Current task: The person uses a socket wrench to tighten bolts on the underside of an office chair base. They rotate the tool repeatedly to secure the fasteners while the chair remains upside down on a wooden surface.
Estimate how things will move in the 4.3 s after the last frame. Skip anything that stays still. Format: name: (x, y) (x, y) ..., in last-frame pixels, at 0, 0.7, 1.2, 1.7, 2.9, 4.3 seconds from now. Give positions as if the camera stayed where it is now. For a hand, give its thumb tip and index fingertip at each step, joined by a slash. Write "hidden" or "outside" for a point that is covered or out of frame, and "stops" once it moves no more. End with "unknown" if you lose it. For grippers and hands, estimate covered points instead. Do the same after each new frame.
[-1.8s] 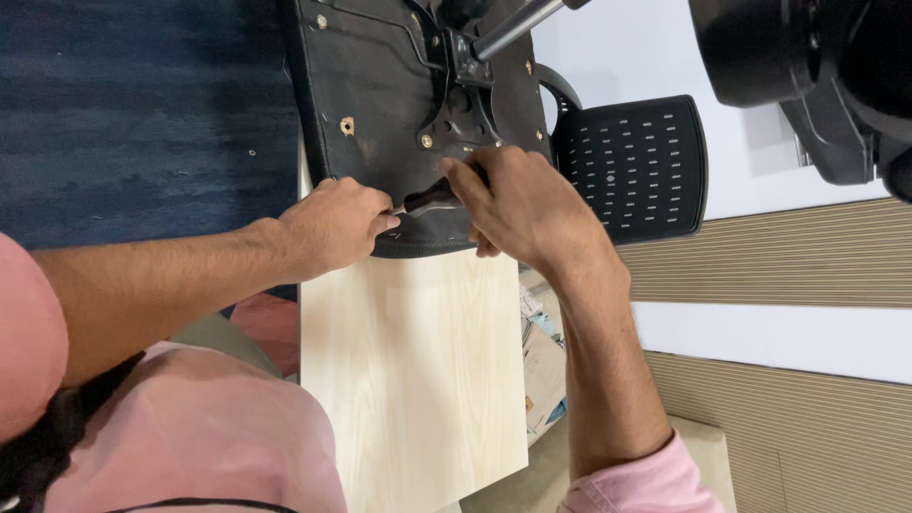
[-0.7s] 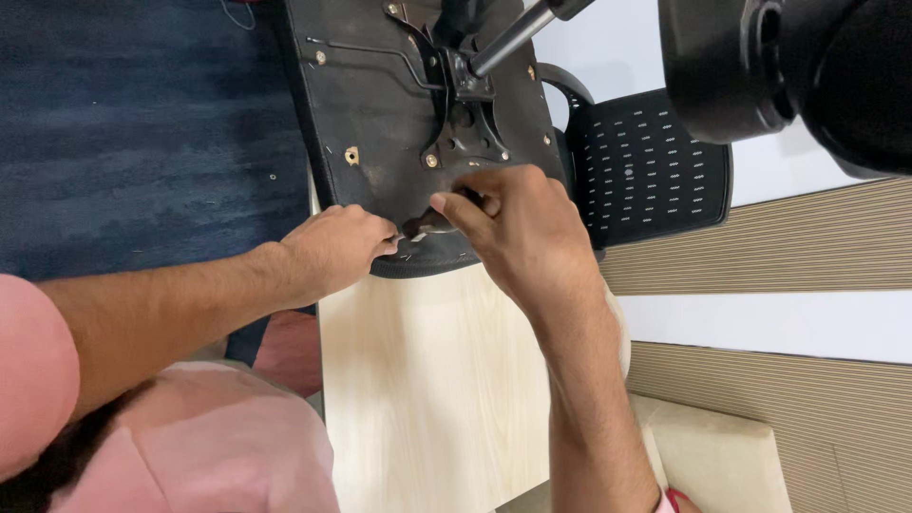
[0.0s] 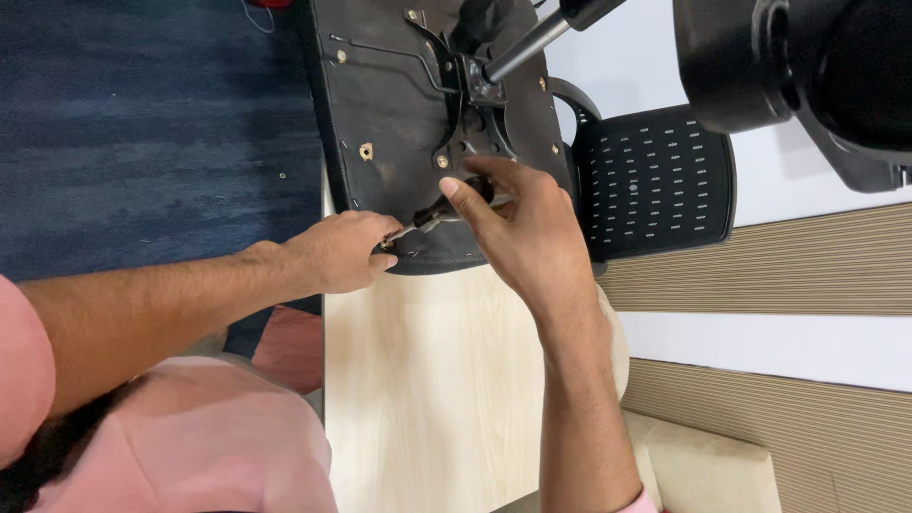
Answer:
left hand: (392, 263)/(399, 239) (410, 252)/(413, 210) (446, 215)/(450, 203) (462, 234)/(428, 184) (453, 231)/(458, 204) (447, 244)/(440, 208)
right hand: (442, 180)/(472, 165) (451, 189)/(457, 171) (473, 197)/(458, 176) (459, 182)/(486, 198) (452, 192)/(446, 153) (472, 201)/(485, 193)

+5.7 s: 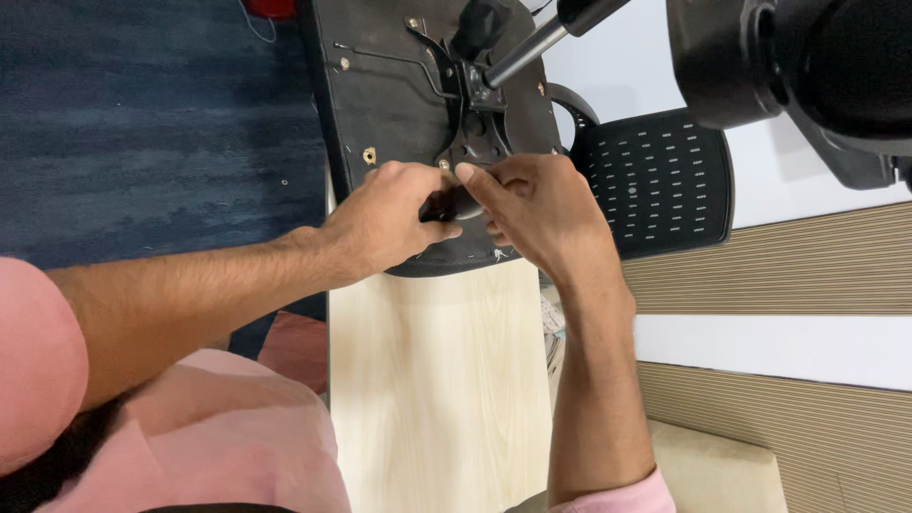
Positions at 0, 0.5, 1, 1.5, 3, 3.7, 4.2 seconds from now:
black-handled socket driver: (449, 205) (450, 214) (450, 212) (444, 214) (455, 212) stops
left hand: (457, 232)/(446, 207) (459, 239)/(457, 219) (450, 236)/(455, 210) (458, 236)/(471, 202) (459, 235)/(459, 216) (456, 249)/(456, 231) (457, 239)/(459, 222)
right hand: (476, 189)/(495, 201) (455, 189)/(477, 157) (446, 196)/(456, 159) (471, 199)/(486, 186) (469, 202)/(489, 164) (471, 229)/(470, 194) (445, 227)/(448, 181)

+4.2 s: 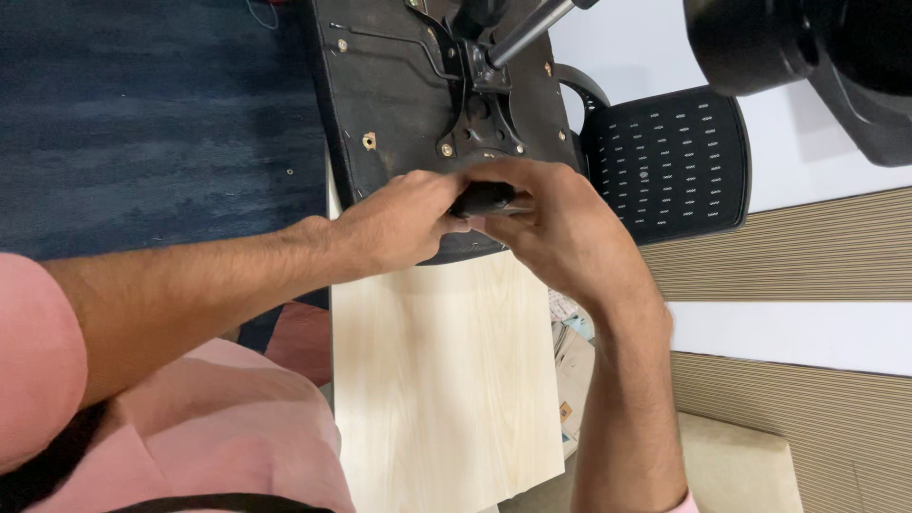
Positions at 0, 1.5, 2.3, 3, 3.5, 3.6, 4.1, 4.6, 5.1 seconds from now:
black-handled socket driver: (470, 201) (451, 196) (458, 190) (461, 200) (464, 194) (463, 194) (469, 196) (457, 204) (456, 201)
left hand: (466, 225)/(468, 207) (479, 227)/(482, 193) (468, 224)/(463, 192) (459, 230)/(449, 194) (457, 210)/(464, 190) (463, 215)/(471, 187) (459, 219)/(470, 199) (457, 234)/(459, 198) (451, 236)/(446, 197)
right hand: (454, 212)/(456, 163) (471, 192)/(492, 198) (468, 191)/(472, 164) (485, 185)/(500, 205) (489, 174)/(504, 186) (485, 190)/(496, 170) (483, 195)/(464, 154) (460, 172)/(495, 147) (479, 202)/(494, 203)

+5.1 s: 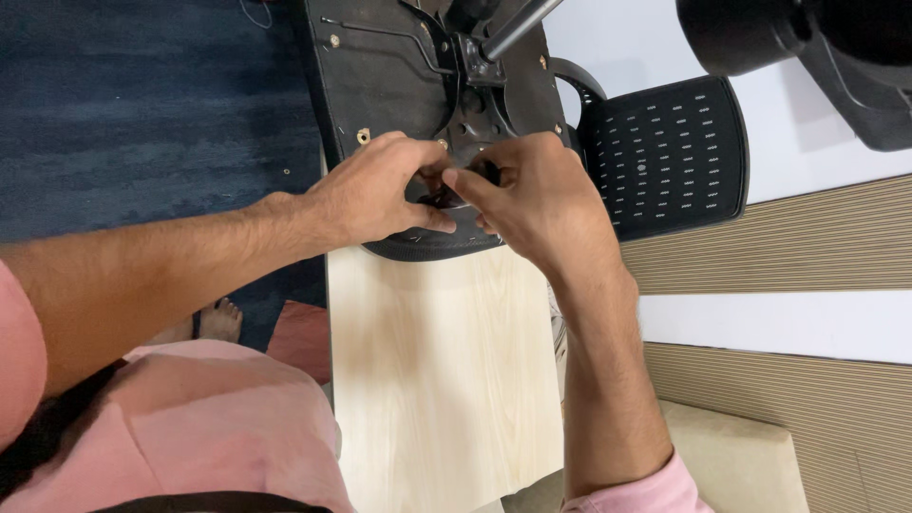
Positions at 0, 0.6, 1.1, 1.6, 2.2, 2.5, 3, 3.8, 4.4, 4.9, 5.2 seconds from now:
left hand: (445, 227)/(439, 189) (449, 228)/(446, 189) (456, 231)/(451, 199) (449, 220)/(431, 197) (450, 218)/(462, 193) (454, 213)/(460, 188) (453, 221)/(454, 198) (455, 220)/(461, 204) (454, 228)/(457, 211) (454, 207)/(458, 191) (459, 226)/(455, 192)
right hand: (471, 192)/(486, 193) (448, 186)/(443, 155) (480, 165)/(492, 182) (477, 162)/(503, 204) (449, 180)/(452, 148) (444, 172)/(457, 114) (465, 174)/(471, 140) (455, 188)/(460, 144) (473, 189)/(475, 168) (465, 199)/(477, 148) (476, 181)/(504, 200)

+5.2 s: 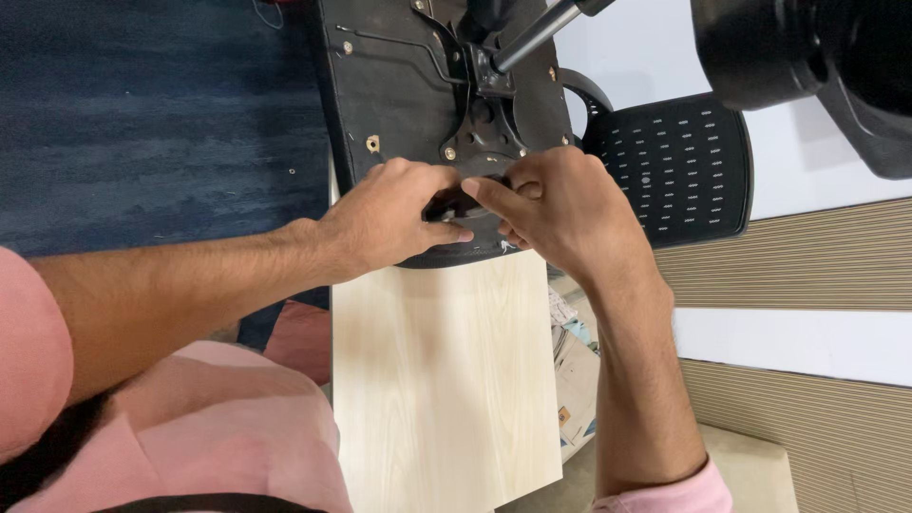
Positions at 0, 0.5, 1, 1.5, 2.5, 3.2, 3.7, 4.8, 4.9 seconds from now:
black-handled socket driver: (455, 201) (453, 206) (471, 204) (456, 218) (450, 219) (455, 213) (448, 212) (450, 203) (460, 204)
left hand: (465, 237)/(461, 203) (468, 232)/(462, 210) (457, 225)/(458, 217) (458, 240)/(452, 225) (428, 222)/(402, 249) (416, 254)/(408, 243) (467, 236)/(456, 210) (460, 228)/(460, 209) (466, 226)/(463, 212)
right hand: (484, 194)/(511, 213) (474, 198)/(495, 207) (490, 169)/(515, 220) (467, 208)/(503, 228) (463, 191)/(511, 232) (491, 220)/(466, 186) (460, 211)/(485, 220) (449, 187)/(476, 182) (455, 218)/(461, 176)

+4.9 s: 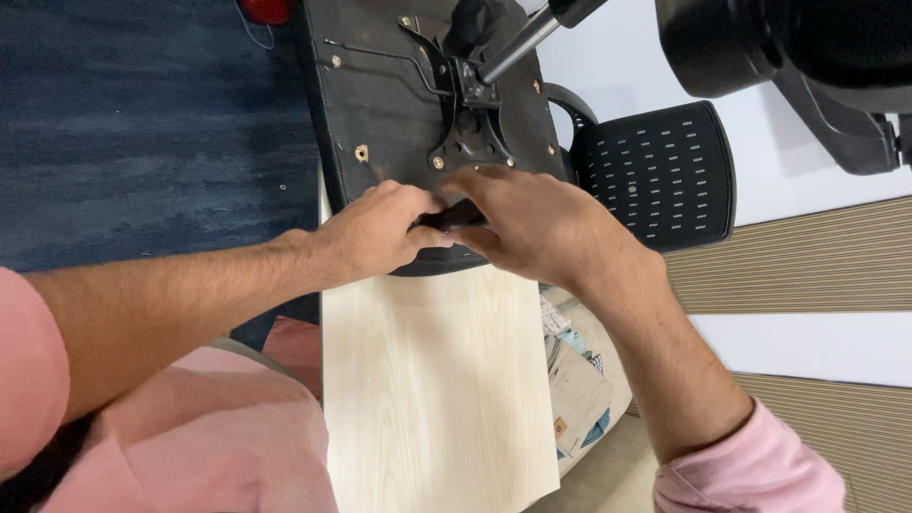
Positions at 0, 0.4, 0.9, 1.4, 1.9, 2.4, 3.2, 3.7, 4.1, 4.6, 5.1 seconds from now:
black-handled socket driver: (447, 218) (440, 225) (448, 230) (434, 224) (426, 217) (445, 214) (432, 218) (437, 211) (448, 209) (448, 198) (441, 183)
left hand: (453, 239)/(451, 225) (448, 248)/(441, 219) (433, 241)/(442, 234) (444, 248)/(431, 229) (448, 248)/(445, 227) (439, 239)/(429, 238) (451, 245)/(428, 229) (455, 245)/(437, 215) (443, 233)/(436, 231) (446, 226)/(442, 219) (434, 222)/(413, 217)
right hand: (442, 232)/(448, 190) (458, 202)/(469, 217) (452, 245)/(453, 218) (445, 205)/(479, 246) (433, 199)/(475, 234) (460, 224)/(466, 202) (440, 212)/(484, 227) (464, 201)/(492, 201) (434, 217)/(443, 174) (453, 196)/(443, 158) (417, 157)/(461, 153)

